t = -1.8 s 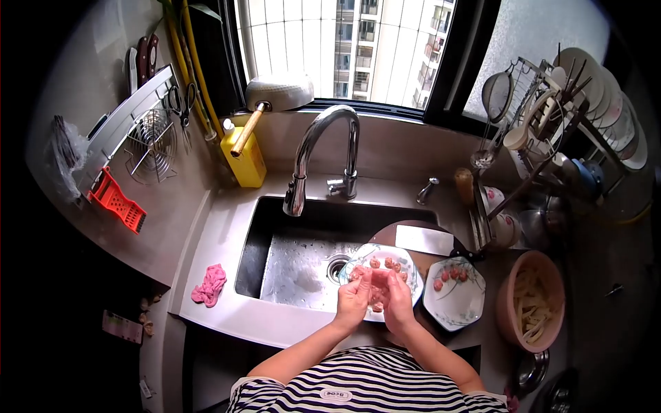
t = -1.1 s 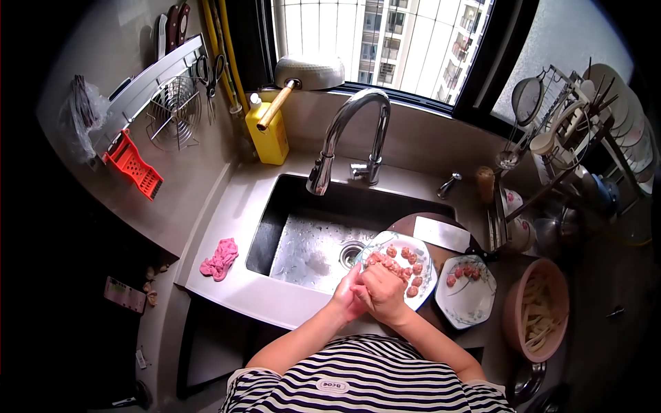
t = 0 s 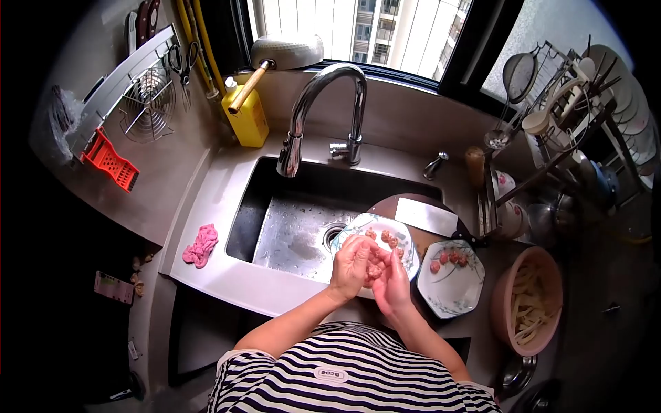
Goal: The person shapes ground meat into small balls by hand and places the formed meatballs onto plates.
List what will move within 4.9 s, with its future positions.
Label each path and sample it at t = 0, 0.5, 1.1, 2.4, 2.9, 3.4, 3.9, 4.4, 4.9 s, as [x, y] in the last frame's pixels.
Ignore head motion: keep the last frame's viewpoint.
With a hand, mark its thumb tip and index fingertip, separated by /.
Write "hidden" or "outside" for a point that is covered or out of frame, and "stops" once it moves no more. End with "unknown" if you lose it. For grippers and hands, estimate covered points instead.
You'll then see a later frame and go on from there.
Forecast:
small raw meatball: hidden hidden [356, 245] [360, 260] [364, 263] hidden hidden hidden hidden
left hand: [365, 242]/[374, 251] [360, 238]/[376, 243] [344, 225]/[366, 234] [334, 233]/[368, 240] [336, 236]/[376, 244] [357, 250]/[381, 249] [343, 235]/[344, 266] [340, 232]/[365, 246] [342, 235]/[354, 257]
right hand: [395, 251]/[372, 246] [374, 254]/[367, 240] [396, 249]/[384, 233] [368, 274]/[373, 260] [367, 271]/[368, 260] [370, 262]/[372, 249] [385, 277]/[381, 265] [408, 254]/[393, 279] [368, 283]/[367, 276]

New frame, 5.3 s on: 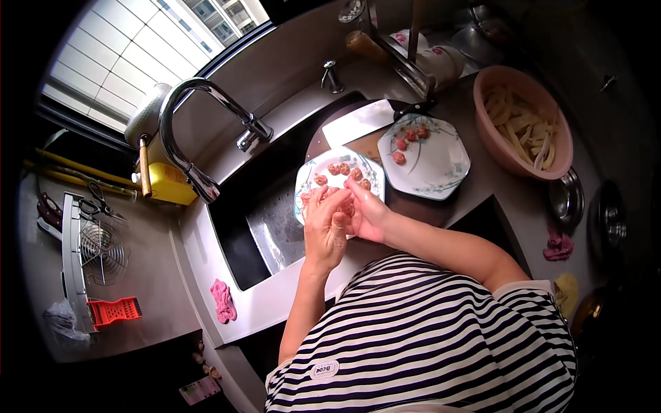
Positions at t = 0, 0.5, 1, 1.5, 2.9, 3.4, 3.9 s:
left hand: [343, 211]/[347, 193] [301, 203]/[318, 195] [342, 211]/[344, 195] [293, 211]/[309, 216] [352, 217]/[343, 206] [305, 210]/[327, 212] [306, 207]/[324, 225]
right hand: [349, 177]/[334, 199] [313, 241]/[315, 226] [346, 182]/[327, 201] [309, 233]/[301, 225] [344, 181]/[324, 195] [359, 203]/[356, 221] [368, 221]/[362, 220]

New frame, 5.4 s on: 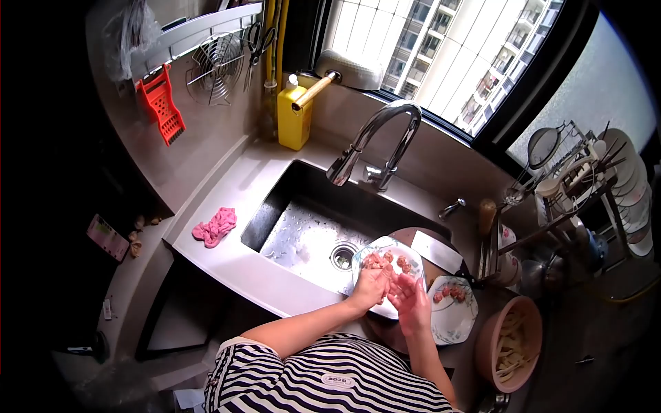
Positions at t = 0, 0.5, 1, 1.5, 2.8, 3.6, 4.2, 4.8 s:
left hand: [388, 266]/[389, 286] [385, 263]/[395, 277] [380, 259]/[376, 283] [411, 310]/[407, 296] [419, 309]/[409, 298] [386, 262]/[380, 289] [394, 266]/[401, 279] [389, 262]/[389, 289]
right hand: [421, 279]/[403, 277] [487, 290]/[464, 299] [418, 282]/[409, 276] [414, 278]/[395, 273] [413, 279]/[398, 279] [427, 285]/[414, 279] [486, 296]/[463, 311] [424, 283]/[413, 278]

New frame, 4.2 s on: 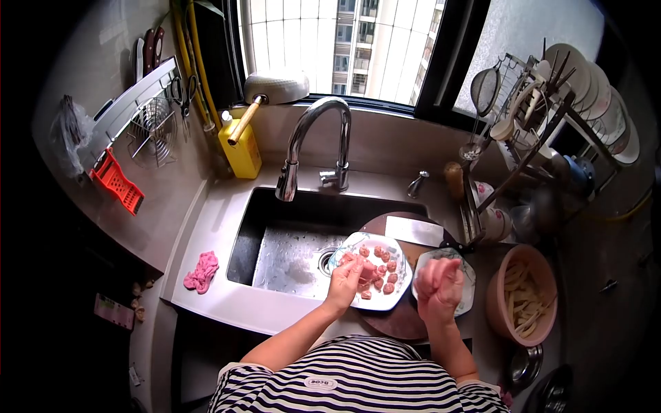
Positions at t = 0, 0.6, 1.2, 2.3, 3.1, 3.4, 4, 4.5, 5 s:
left hand: [360, 261]/[373, 271] [355, 258]/[363, 284] [350, 258]/[367, 267] [356, 263]/[371, 266] [355, 259]/[359, 267] [352, 256]/[358, 265] [341, 250]/[347, 259] [347, 268]/[342, 255] [358, 277]/[358, 255]
right hand: [454, 266]/[435, 287] [393, 269]/[382, 266] [405, 264]/[375, 255] [362, 303]/[367, 284] [444, 272]/[444, 267] [458, 273]/[463, 265] [458, 275]/[462, 270] [457, 270]/[463, 260] [379, 283]/[381, 263]

